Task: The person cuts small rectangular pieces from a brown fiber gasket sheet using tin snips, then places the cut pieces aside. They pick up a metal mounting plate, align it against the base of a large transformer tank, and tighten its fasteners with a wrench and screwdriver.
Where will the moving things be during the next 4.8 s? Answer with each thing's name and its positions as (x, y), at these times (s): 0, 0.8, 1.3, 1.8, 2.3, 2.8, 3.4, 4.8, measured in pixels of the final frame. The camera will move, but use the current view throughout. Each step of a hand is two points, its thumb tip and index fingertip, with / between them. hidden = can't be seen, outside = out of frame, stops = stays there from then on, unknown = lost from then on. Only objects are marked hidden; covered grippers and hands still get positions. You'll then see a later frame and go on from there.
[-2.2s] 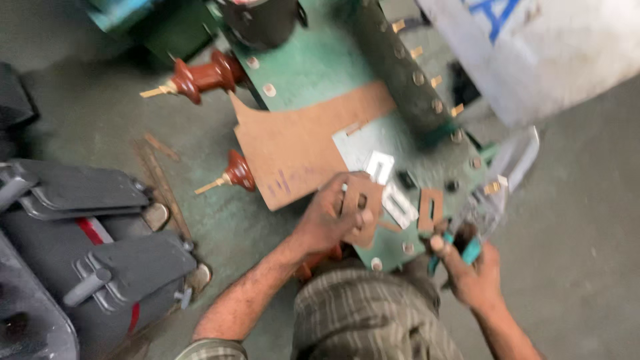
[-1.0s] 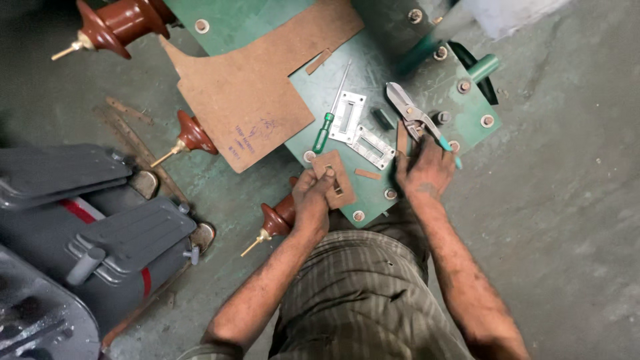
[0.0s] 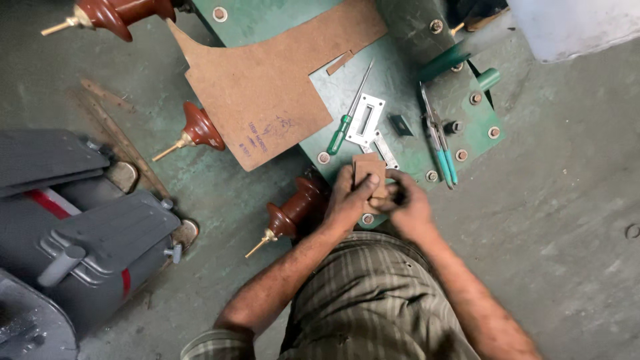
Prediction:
teal-handled tin snips: (436, 135) (436, 135) (436, 135) (436, 135) (428, 116) (432, 115) (375, 67) (340, 48)
small brown slotted gasket: (369, 176) (379, 137) (387, 108) hidden hidden hidden (391, 111) hidden
small brown slotted gasket: (371, 180) (381, 140) (389, 110) hidden hidden hidden (394, 114) hidden
slotted metal mounting plate: (366, 120) (376, 103) (343, 108) (359, 112) (217, 119) (191, 68) (260, 32) outside
slotted metal mounting plate: (384, 151) (374, 161) (400, 56) hidden hidden hidden hidden hidden
green-handled screwdriver: (349, 113) (356, 94) (360, 82) (368, 91) (234, 142) (216, 100) (274, 59) hidden
large brown fiber gasket sheet: (262, 92) (262, 92) (262, 92) (262, 92) (262, 92) (269, 88) (321, 63) (319, 59)
left hand: (368, 176)/(366, 170) (379, 128)/(360, 78) (349, 126)/(331, 94) (351, 128)/(346, 103) (242, 121)/(209, 105) (217, 66)/(191, 64) (282, 18)/(276, 17) outside
right hand: (380, 203)/(388, 172) (369, 170)/(397, 140) (382, 78)/(394, 57) outside (424, 130)/(454, 107) (428, 133)/(441, 123) (368, 68)/(362, 77) (335, 77)/(363, 2)

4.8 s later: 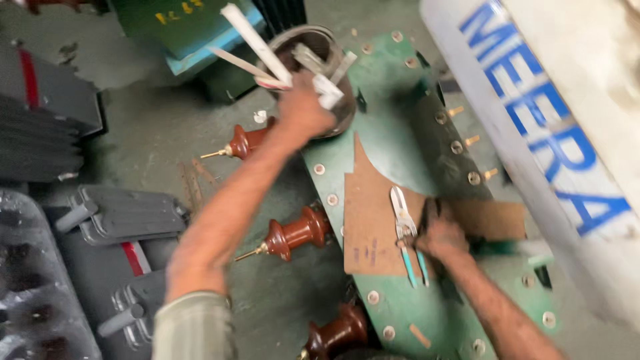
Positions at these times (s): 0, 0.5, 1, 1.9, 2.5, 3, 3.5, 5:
teal-handled tin snips: (407, 234) (434, 273) (507, 304) hidden hidden hidden hidden hidden
slotted metal mounting plate: (327, 92) (260, 349) (537, 350) outside outside outside outside outside
dark metal can of tools: (310, 80) (288, 300) outside outside outside outside outside outside
left hand: (332, 111)/(317, 77) outside/(264, 328) outside outside outside outside outside outside
right hand: (397, 246)/(431, 193) (404, 287)/(416, 264) outside outside outside outside outside outside

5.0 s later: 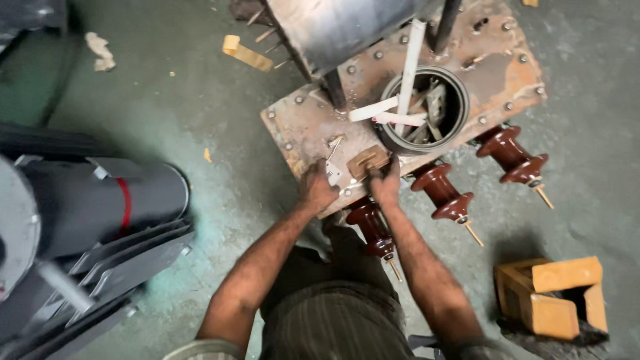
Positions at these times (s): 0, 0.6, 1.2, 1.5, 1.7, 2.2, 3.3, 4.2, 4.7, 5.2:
slotted metal mounting plate: (332, 172) (343, 167) (316, 154) stops
green-handled screwdriver: (346, 188) (326, 196) (323, 178) stops
steel ring wrench: hidden hidden hidden (471, 101) (536, 144) (272, 152) (277, 137) (279, 128) (271, 122) (260, 130)
left hand: (340, 182)/(325, 153) (344, 176)/(346, 139) (304, 154)/(321, 126) (291, 132)/(288, 103) (265, 116)/(264, 99) (258, 133)/(280, 124) (263, 65)/(278, 88) (267, 47)/(276, 67) (270, 45)/(278, 64) (255, 30)/(267, 66)
right hand: (370, 155)/(393, 137) (418, 120)/(419, 107) (404, 111)/(413, 100) (432, 105)/(445, 99) (502, 126)/(499, 121) (257, 161)/(274, 148) (270, 157)/(281, 158) (265, 139)/(267, 146) (252, 133)/(251, 143) (243, 144)/(245, 152)

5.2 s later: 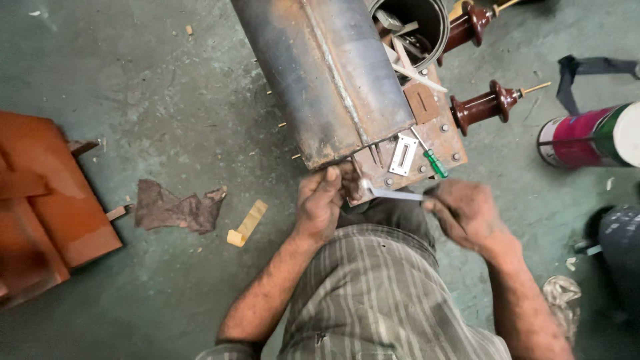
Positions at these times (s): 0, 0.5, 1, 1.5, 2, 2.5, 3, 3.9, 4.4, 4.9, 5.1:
slotted metal mounting plate: (403, 155) (403, 155) (403, 155) (403, 155) (403, 155) (403, 155) (403, 155) (406, 149) (391, 212) (397, 206) (400, 207)
steel ring wrench: (398, 195) (372, 222) (353, 194) (351, 195) (348, 199) (351, 202) (364, 219) (368, 171) (368, 171) hidden hidden
left hand: (334, 172)/(358, 170) (339, 185)/(358, 168) (340, 163)/(370, 154) (348, 175)/(372, 161) (355, 195)/(363, 163) (359, 199)/(365, 166) (333, 205)/(350, 165) (288, 197)/(295, 184) (334, 187)/(347, 172) (349, 192)/(359, 185) (346, 189)/(358, 183)
right hand: (428, 208)/(434, 209) (389, 230)/(379, 252) (351, 218)/(323, 236) (350, 220)/(321, 241) (350, 224)/(328, 252) (355, 225)/(332, 254) (359, 228)/(338, 243) (391, 150)/(422, 142) (368, 211)/(414, 201) (370, 202)/(410, 188) (371, 202)/(413, 189)

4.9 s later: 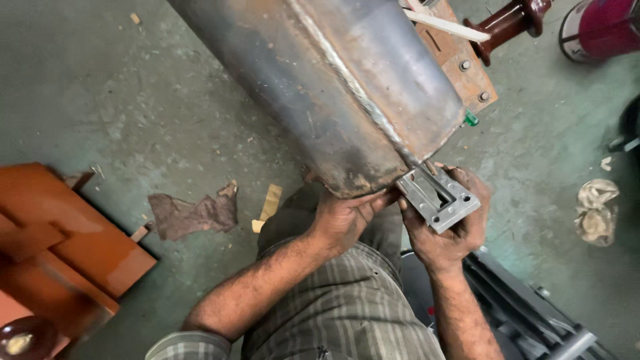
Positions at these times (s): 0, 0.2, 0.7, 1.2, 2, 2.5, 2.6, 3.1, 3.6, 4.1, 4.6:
slotted metal mounting plate: (437, 197) (439, 196) (445, 203) (460, 210) (357, 209) (389, 238) (385, 251) (376, 252) (381, 174) (374, 164) (382, 177)
steel ring wrench: hidden hidden hidden hidden (401, 166) (371, 138) (372, 139) (420, 143) (441, 134) (430, 111) (444, 136)
left hand: (374, 188)/(383, 175) (370, 186)/(381, 174) (374, 192)/(381, 176) (390, 202)/(392, 184) (357, 197)/(360, 186) (375, 212)/(354, 199) (369, 222)/(348, 210) (360, 206)/(356, 193) (396, 145)/(387, 124) (392, 132)/(379, 115) (406, 146)/(392, 133)
right hand: (402, 197)/(450, 174) (404, 197)/(453, 174) (412, 209)/(457, 181) (420, 211)/(461, 184) (402, 181)/(413, 154) (383, 165)/(389, 142) (385, 168)/(393, 145) (451, 163)/(440, 150) (516, 165)/(483, 176) (507, 155)/(482, 163) (523, 189)/(527, 181)

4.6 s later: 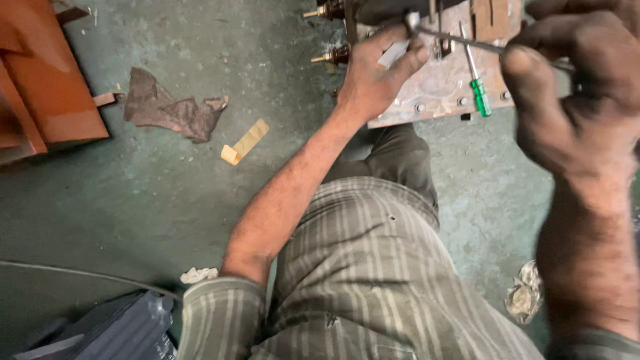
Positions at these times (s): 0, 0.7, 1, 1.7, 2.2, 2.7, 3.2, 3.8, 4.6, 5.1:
slotted metal mounting plate: (394, 54) (394, 63) (397, 61) (402, 83) (417, 91) (431, 99) (422, 80) (415, 90) (379, 137) (382, 96)
steel ring wrench: (470, 42) (458, 50) (453, 66) (495, 73) (506, 52) (461, 1) (435, 21) (440, 79) (420, 117) (421, 144)
left hand: (426, 54)/(419, 39) (416, 54)/(410, 48) (415, 53)/(422, 37) (432, 83)/(427, 58) (436, 56)/(444, 45) (444, 53)/(462, 43) (443, 64)/(453, 38) (428, 70)/(433, 66) (396, 123)/(405, 90) (416, 100)/(418, 67)
right hand: (532, 74)/(537, 76) (635, 114)/(550, 137) (627, 134)/(537, 162) outside/(614, 148) outside (529, 24)/(583, 47) (422, 123)/(446, 141) (398, 197)/(438, 176) (442, 213)/(462, 222) (421, 182)/(421, 157)

